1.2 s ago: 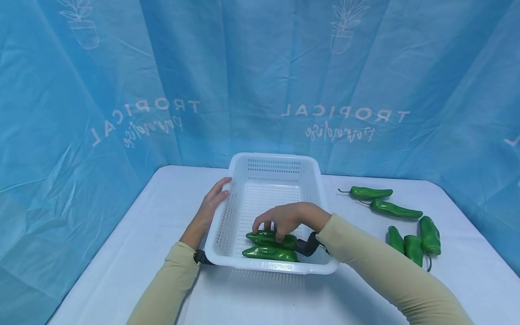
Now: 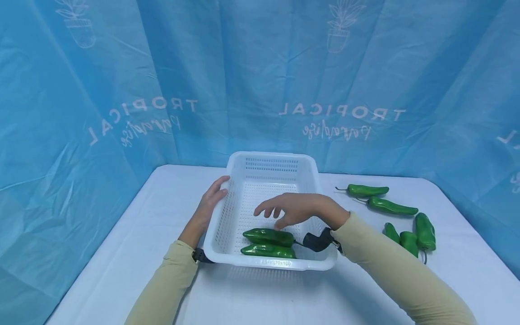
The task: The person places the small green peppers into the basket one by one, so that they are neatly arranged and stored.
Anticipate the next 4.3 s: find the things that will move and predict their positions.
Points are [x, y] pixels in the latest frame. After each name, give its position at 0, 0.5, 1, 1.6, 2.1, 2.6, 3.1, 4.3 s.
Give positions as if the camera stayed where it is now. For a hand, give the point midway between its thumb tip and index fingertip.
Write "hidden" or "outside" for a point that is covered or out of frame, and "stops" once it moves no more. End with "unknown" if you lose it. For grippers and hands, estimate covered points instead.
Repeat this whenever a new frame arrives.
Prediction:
green pepper: [391, 233] [391, 233] [391, 233] [391, 233] [393, 249] [383, 247] [370, 245] [378, 241]
right hand: [266, 224] [315, 204] [378, 219] [392, 232] [389, 235] [377, 236] [360, 238] [369, 238]

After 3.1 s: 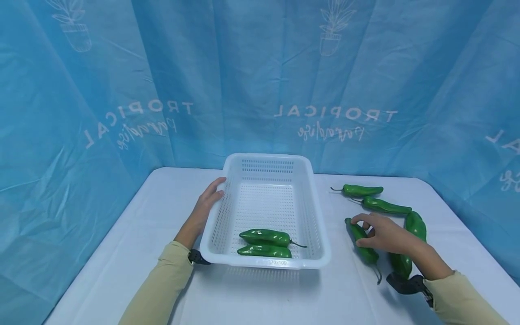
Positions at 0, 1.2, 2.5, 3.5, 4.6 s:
green pepper: [362, 241] [370, 237] [374, 238] [378, 224] [358, 201]
right hand: [355, 236] [363, 237] [367, 235] [372, 222] [349, 200]

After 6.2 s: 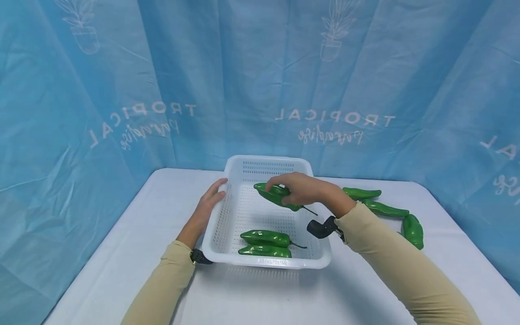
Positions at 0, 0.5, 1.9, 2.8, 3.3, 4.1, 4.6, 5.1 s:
green pepper: [278, 196] [268, 205] [267, 222] stops
right hand: [274, 197] [263, 205] [265, 223] [264, 225] [264, 225] [282, 212] [352, 217] [399, 239]

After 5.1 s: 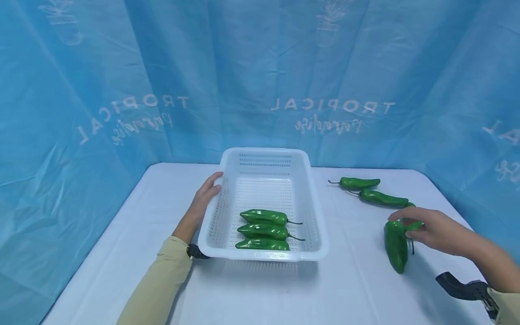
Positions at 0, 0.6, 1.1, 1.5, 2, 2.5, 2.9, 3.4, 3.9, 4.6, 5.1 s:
green pepper: [396, 245] [396, 246] [390, 244] [383, 241] [374, 233] [371, 228] [371, 229] [372, 230] [388, 225] [406, 228] [387, 222]
right hand: [399, 230] [407, 244] [397, 245] [389, 241] [378, 232] [369, 223] [366, 229] [367, 229] [385, 223] [402, 230] [386, 224]

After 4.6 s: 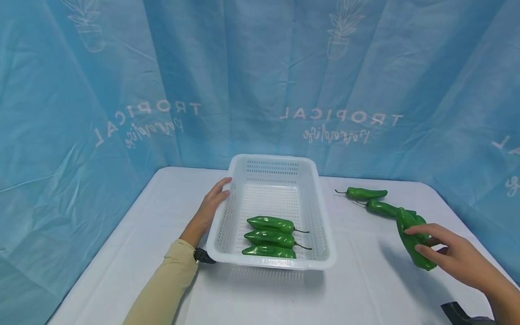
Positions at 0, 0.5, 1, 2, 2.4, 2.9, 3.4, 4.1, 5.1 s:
green pepper: [415, 239] [397, 232] [361, 207] [303, 197] [294, 195] [289, 195] [278, 197] [278, 203] [275, 209]
right hand: [410, 241] [394, 234] [358, 216] [302, 201] [294, 200] [288, 198] [277, 199] [277, 204] [275, 208]

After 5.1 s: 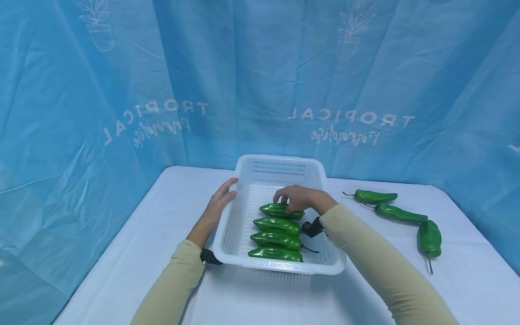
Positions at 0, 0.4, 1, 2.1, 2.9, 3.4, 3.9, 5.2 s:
green pepper: [429, 239] [429, 239] [429, 239] [429, 239] [429, 239] [429, 239] [439, 246] [448, 253]
right hand: [281, 209] [279, 214] [280, 214] [343, 207] [417, 223] [425, 228] [425, 237] [433, 245]

